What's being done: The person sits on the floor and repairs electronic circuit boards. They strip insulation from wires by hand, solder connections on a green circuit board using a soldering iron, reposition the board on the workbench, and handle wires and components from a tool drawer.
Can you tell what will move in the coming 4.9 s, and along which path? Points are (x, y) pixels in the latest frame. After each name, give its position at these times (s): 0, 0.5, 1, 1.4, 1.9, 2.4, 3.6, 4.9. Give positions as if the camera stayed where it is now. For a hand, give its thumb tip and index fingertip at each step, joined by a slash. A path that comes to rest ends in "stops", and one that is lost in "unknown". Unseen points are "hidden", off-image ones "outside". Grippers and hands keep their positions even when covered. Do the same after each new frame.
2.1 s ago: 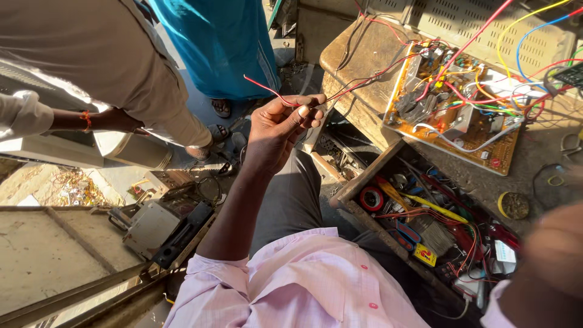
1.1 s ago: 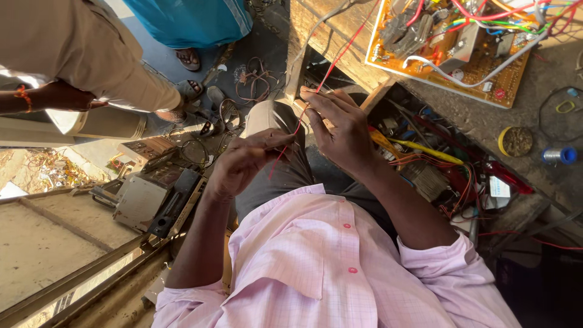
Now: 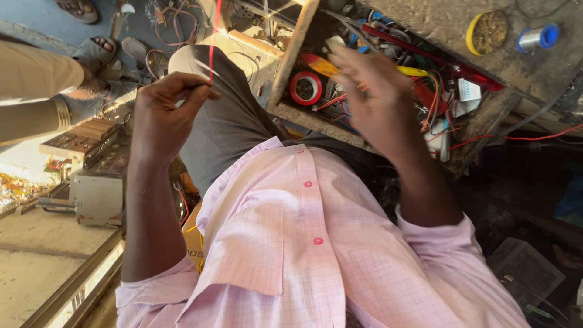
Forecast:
thin red wire: (215, 32) (232, 11) outside outside outside outside outside outside
thin black wire: hidden hidden hidden hidden outside (182, 4) (176, 8) (164, 46)
blue-handled wire stripper: hidden (356, 110) (355, 120) (438, 138) (329, 130) (244, 85) (210, 73) (206, 96)
left hand: (208, 88)/(212, 85) (244, 58)/(237, 31) outside outside (209, 10)/(223, 14) (163, 54)/(171, 47) (170, 74)/(170, 60) (164, 98)/(167, 88)
right hand: (335, 77)/(339, 51) (349, 121)/(356, 97) (352, 127)/(355, 115) (440, 148)/(437, 121) (316, 152)/(314, 127) (224, 106)/(223, 92) (201, 93)/(207, 87) (202, 117)/(201, 108)

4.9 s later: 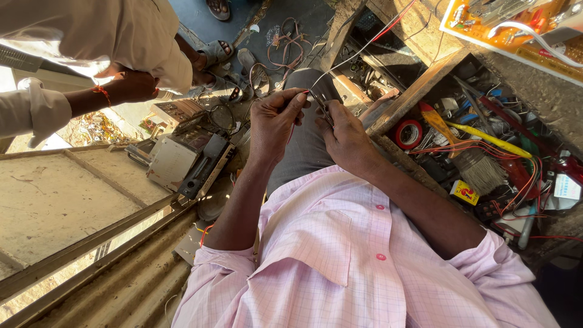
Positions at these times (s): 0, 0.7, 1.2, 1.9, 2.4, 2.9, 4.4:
thin red wire: (392, 24) (392, 24) (392, 24) (392, 24) (392, 24) outside (501, 5)
thin black wire: (351, 57) (352, 67) (357, 65) (403, 36) (441, 12) stops
blue-handled wire stripper: (324, 109) (322, 114) (323, 115) (327, 121) (399, 137) (473, 160) (484, 85)
left hand: (302, 98)/(306, 92) (301, 101)/(306, 94) (303, 101)/(307, 96) (299, 101)/(304, 96) (313, 80)/(316, 73) (393, 40)/(388, 17) (457, 73)/(479, 51)
right hand: (319, 123)/(323, 116) (322, 129)/(325, 122) (317, 127)/(322, 126) (321, 129)/(328, 129) (388, 146)/(385, 139) (451, 166)/(443, 158) (473, 91)/(514, 63)

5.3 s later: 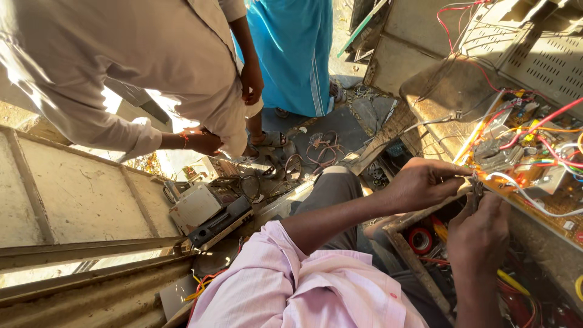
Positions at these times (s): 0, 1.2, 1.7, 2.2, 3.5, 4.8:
thin black wire: (446, 152) (446, 152) (431, 142) (424, 158) (449, 177) (443, 163)
blue-handled wire stripper: (475, 191) (484, 216) (473, 252) (459, 269) (446, 238) (442, 230)
left hand: (462, 186)/(472, 173) (458, 208)/(438, 192) (417, 166)/(409, 147) (392, 181)/(396, 174) (434, 225)/(443, 220) (435, 218)/(440, 210)
right hand: (468, 202)/(486, 195) (471, 214)/(475, 220) (464, 247)/(458, 245) (458, 265)/(447, 259) (441, 239)/(460, 227) (442, 241)/(452, 230)

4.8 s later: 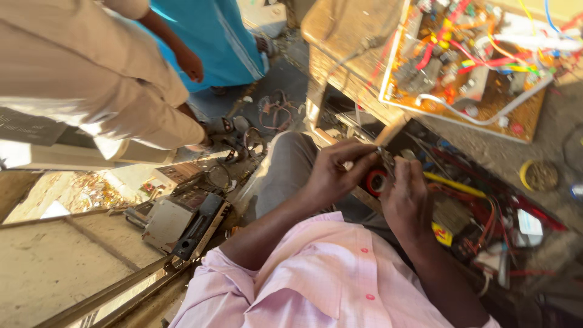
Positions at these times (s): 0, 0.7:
thin black wire: (357, 105) (359, 118)
left hand: (374, 159)/(376, 149) (378, 167)/(357, 158)

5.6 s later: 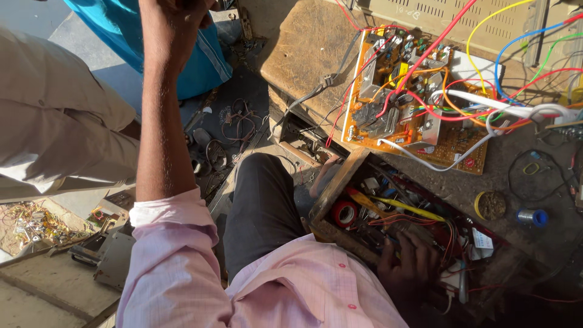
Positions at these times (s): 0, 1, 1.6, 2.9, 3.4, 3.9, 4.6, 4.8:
thin red wire: (344, 102) (345, 119) (335, 162) (347, 110) (357, 108) (343, 112) (348, 113) (344, 119)
white twin-core cable: hidden (285, 91) (278, 59) (294, 65) (299, 62) (296, 78) (283, 73) (269, 79)
left hand: (204, 4)/(210, 2) (268, 155)/(276, 135) (223, 115)/(222, 98) (305, 152)/(303, 137) (304, 146)/(311, 131) (313, 158)/(321, 144) (311, 158)/(315, 146) (308, 163)/(307, 153)
right hand: (391, 240)/(400, 233) (314, 190)/(330, 176) (311, 222)/(316, 221) (323, 145)/(334, 144) (336, 153)/(338, 141) (326, 162)/(329, 146) (322, 171)/(334, 147) (319, 179)/(327, 164)

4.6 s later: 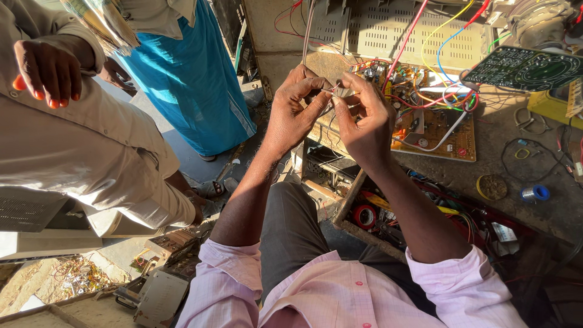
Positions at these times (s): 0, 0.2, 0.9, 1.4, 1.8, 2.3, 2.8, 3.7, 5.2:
thin red wire: (351, 73) (348, 74) (342, 78) (340, 75) (344, 75) (343, 75) (342, 75) (339, 74) (343, 67)
white twin-core cable: (307, 36) (300, 40) (295, 42) (294, 38) (298, 38) (297, 39) (294, 37) (294, 38) (293, 24)
right hand: (337, 100)/(343, 79) (335, 101)/(338, 82) (341, 101)/(339, 108) (338, 103)/(341, 98) (339, 99)/(338, 102) (340, 103)/(343, 95) (341, 95)/(345, 85) (332, 99)/(338, 92) (330, 91)/(335, 89)

